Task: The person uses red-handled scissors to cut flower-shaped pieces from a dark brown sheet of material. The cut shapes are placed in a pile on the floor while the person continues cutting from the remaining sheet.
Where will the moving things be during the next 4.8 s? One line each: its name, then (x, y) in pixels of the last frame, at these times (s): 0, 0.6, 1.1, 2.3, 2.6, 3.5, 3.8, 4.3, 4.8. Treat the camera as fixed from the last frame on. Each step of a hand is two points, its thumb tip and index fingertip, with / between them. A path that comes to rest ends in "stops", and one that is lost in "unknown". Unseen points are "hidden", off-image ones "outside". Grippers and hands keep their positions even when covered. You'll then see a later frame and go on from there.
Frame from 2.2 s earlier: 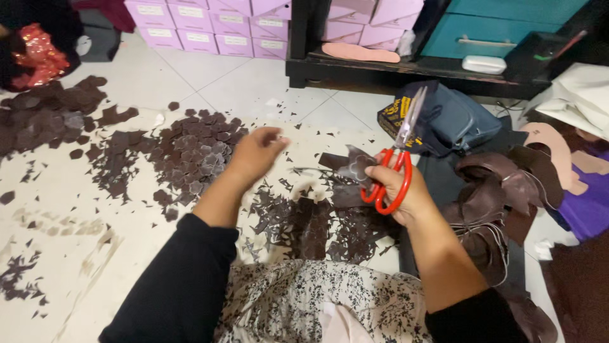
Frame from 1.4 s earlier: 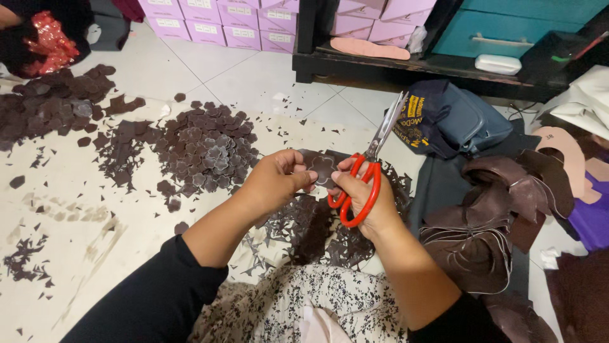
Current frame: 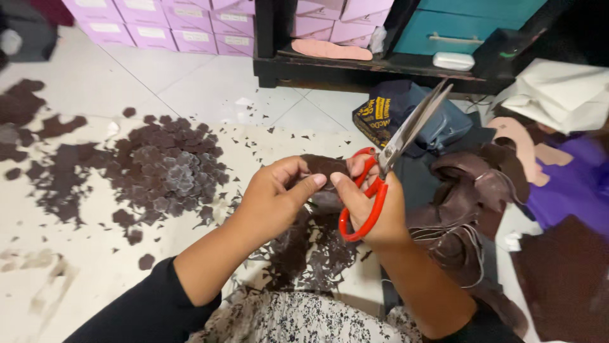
red-handled scissors: (383, 168) (373, 177) (323, 234) (345, 223) (343, 219) (345, 221) (347, 218) (356, 220) (358, 222)
dark brown sheet piece with flower outline: (324, 175) (304, 182) (291, 188) (299, 175) (302, 176) stops
left hand: (320, 179)/(320, 182) (304, 196)/(304, 194) (280, 190)/(303, 187) (306, 183)/(299, 166) (313, 185)/(306, 176) (315, 182)/(308, 180) (314, 180)/(307, 176) (306, 176)/(303, 176) (311, 178)/(306, 177)
right hand: (336, 178)/(353, 173) (334, 203)/(342, 200) (319, 261)/(311, 269) (341, 237)/(332, 228) (342, 229)/(328, 230) (340, 225)/(333, 243) (341, 224)/(338, 244) (348, 226)/(350, 244) (346, 231)/(349, 239)

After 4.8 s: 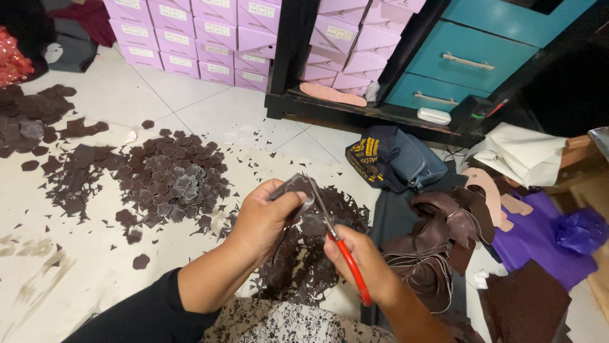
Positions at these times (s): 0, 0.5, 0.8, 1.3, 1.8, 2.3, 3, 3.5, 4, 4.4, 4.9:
dark brown sheet piece with flower outline: (297, 191) (310, 199) (310, 201) (311, 202) (312, 200) (310, 200) (306, 212) (308, 193) (300, 188) stops
left hand: (302, 196)/(298, 195) (313, 199)/(318, 203) (312, 197)/(318, 201) (313, 197)/(319, 201) (314, 197)/(317, 203) (312, 195)/(316, 198) (310, 197)/(323, 219) (318, 191)/(316, 191) (310, 190)/(310, 190) (306, 190)/(308, 188) (306, 189)/(305, 185)
right hand: (325, 241)/(327, 251) (330, 238)/(327, 249) (331, 238)/(324, 249) (332, 240)/(322, 250) (331, 232)/(324, 252) (332, 233)/(330, 252) (327, 234)/(350, 245) (335, 230)/(327, 247) (329, 230)/(327, 248) stops

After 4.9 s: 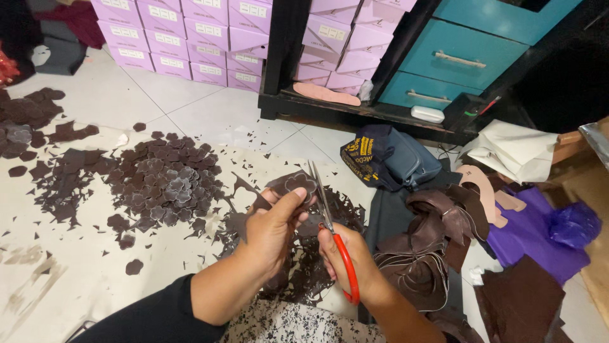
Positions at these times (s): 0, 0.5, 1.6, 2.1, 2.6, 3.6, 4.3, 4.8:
dark brown sheet piece with flower outline: (293, 189) (288, 184) (292, 188) (300, 195) (301, 196) stops
left hand: (299, 191)/(299, 187) (292, 186)/(290, 188) (295, 191)/(288, 192) (306, 198)/(301, 202) (307, 201)/(305, 202) (308, 203)/(306, 204) (309, 201)/(309, 198) (309, 196)/(312, 201)

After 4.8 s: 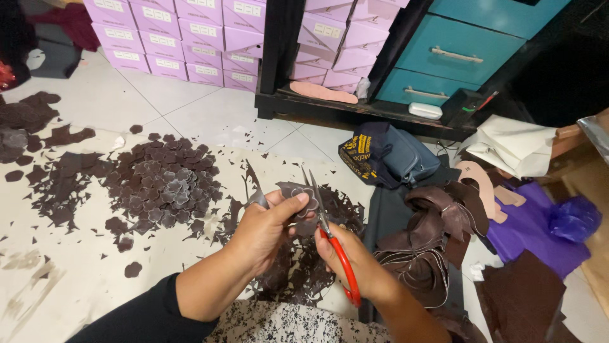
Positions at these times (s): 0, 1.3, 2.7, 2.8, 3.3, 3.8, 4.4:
dark brown sheet piece with flower outline: (298, 198) (288, 192) (285, 186) (285, 186) (284, 186) (283, 186) (288, 189)
left hand: (303, 195)/(306, 201) (296, 193)/(299, 197) (293, 190)/(293, 193) (293, 190)/(293, 193) (294, 192)/(294, 195) (291, 191)/(293, 194) (297, 194)/(297, 198)
right hand: (319, 240)/(318, 246) (319, 238)/(317, 251) (313, 233)/(312, 257) (312, 233)/(311, 256) (312, 234)/(313, 251) (317, 234)/(320, 255) (319, 233)/(315, 255)

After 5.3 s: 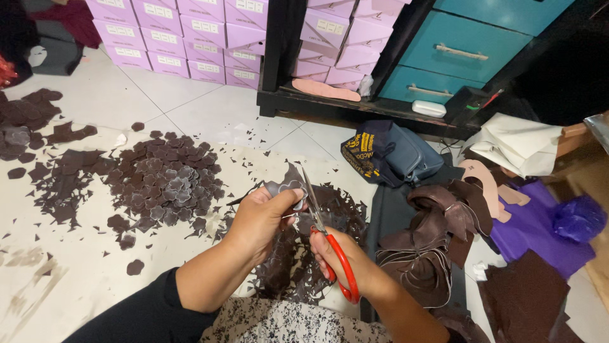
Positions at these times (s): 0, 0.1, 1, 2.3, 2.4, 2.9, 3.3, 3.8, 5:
right hand: (318, 234)/(316, 253) (317, 232)/(317, 252) (316, 240)/(317, 257) (314, 238)/(321, 256) (312, 238)/(320, 257) (314, 242)/(318, 254) (315, 231)/(304, 233) (314, 232)/(311, 250) (322, 232)/(320, 251)

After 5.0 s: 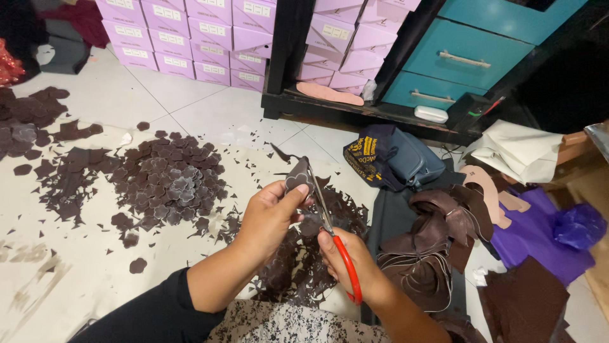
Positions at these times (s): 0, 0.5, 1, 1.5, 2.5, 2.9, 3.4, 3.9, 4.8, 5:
dark brown sheet piece with flower outline: (298, 179) (302, 184) (298, 188) (298, 192) (306, 195) (306, 191) (306, 193) (304, 194) (296, 187) (295, 188)
left hand: (303, 189)/(309, 192) (307, 193)/(311, 199) (302, 199)/(305, 203) (298, 201)/(300, 206) (307, 200)/(302, 204) (308, 197)/(302, 202) (305, 191)/(306, 196) stops

